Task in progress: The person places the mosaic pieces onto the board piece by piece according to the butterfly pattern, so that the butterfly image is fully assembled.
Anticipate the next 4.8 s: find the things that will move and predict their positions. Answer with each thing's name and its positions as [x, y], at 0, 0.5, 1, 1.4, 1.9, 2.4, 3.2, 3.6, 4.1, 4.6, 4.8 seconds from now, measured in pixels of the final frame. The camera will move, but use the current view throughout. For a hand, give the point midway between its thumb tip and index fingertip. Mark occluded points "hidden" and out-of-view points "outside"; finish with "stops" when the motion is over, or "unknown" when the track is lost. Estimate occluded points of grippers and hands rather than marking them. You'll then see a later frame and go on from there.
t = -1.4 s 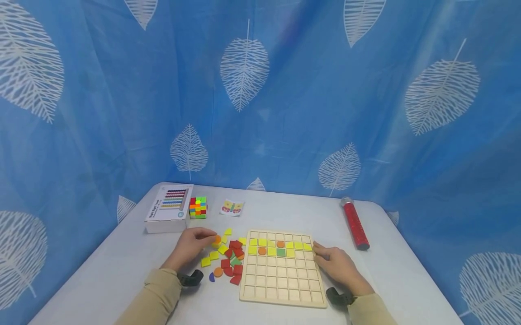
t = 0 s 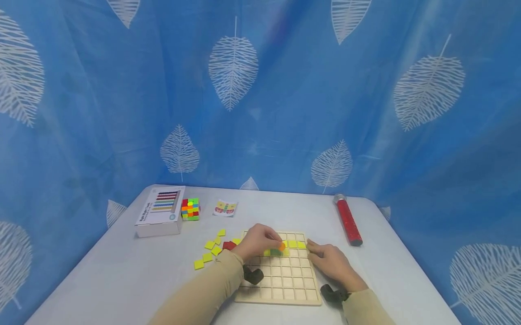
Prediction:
orange round tile: [282, 246] [294, 251] stops
left hand: [283, 246] [296, 251] [296, 253] [297, 254] [266, 234] [206, 233] [210, 245] [210, 246] [208, 245] [206, 239] [212, 236]

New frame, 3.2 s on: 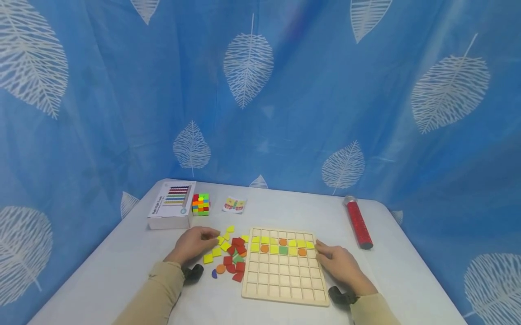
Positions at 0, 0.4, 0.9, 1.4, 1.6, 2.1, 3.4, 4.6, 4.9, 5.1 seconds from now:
yellow square tile: [220, 240] [219, 241] [218, 241] [217, 236] [223, 234] [262, 239] [313, 251] stops
left hand: [220, 241] [219, 243] [217, 241] [216, 235] [221, 232] [260, 237] [310, 252] [246, 232] [224, 232] [226, 236]

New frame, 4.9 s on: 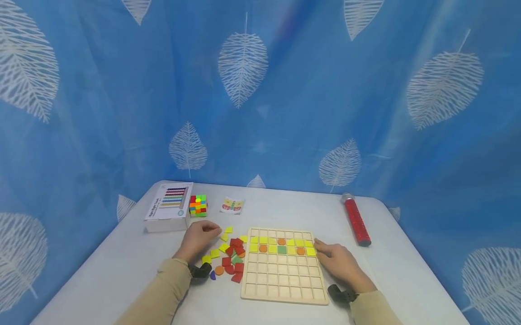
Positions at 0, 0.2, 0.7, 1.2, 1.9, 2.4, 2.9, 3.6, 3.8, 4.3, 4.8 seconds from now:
yellow quarter-circle tile: [225, 237] [225, 237] [225, 235] [225, 235] [230, 236] [233, 236] [250, 253] [253, 258] stops
left hand: [222, 233] [224, 237] [225, 240] [225, 240] [223, 236] [233, 236] [252, 254] [254, 259] [255, 258] [252, 255] [226, 226]

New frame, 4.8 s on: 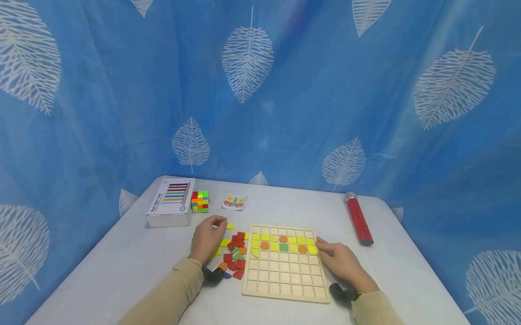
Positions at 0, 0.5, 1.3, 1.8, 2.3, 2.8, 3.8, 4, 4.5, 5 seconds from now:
yellow square tile: [225, 242] [225, 242] [225, 243] [225, 236] [237, 235] [263, 250] [266, 255] stops
left hand: [228, 223] [227, 232] [225, 245] [225, 234] [237, 234] [263, 247] [265, 255] [257, 246] [207, 247] [208, 258]

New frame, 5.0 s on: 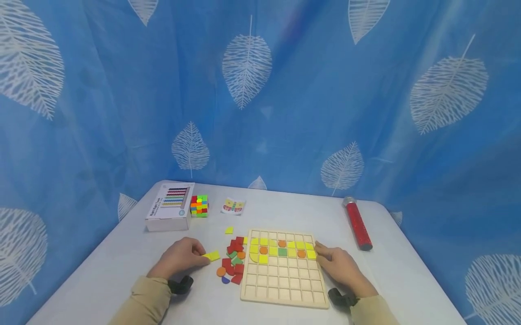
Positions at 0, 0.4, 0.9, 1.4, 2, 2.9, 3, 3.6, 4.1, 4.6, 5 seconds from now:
yellow square tile: [207, 257] [205, 255] [203, 254] [222, 249] [253, 257] [273, 258] stops
left hand: [206, 262] [205, 259] [202, 253] [223, 247] [253, 256] [271, 257] [272, 258] [255, 244] [230, 250] [225, 249] [230, 258]

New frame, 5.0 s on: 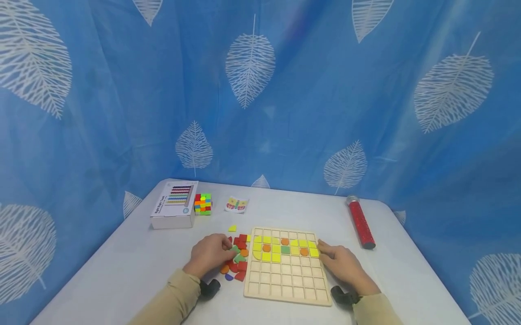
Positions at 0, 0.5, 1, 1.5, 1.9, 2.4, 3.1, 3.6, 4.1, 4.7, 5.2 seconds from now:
green square tile: [236, 250] [233, 249] [232, 248] [236, 241] [266, 250] [286, 257] stops
left hand: [234, 255] [231, 254] [232, 252] [236, 242] [266, 249] [288, 254] [286, 257] [286, 258] [236, 240] [216, 255] [217, 253]

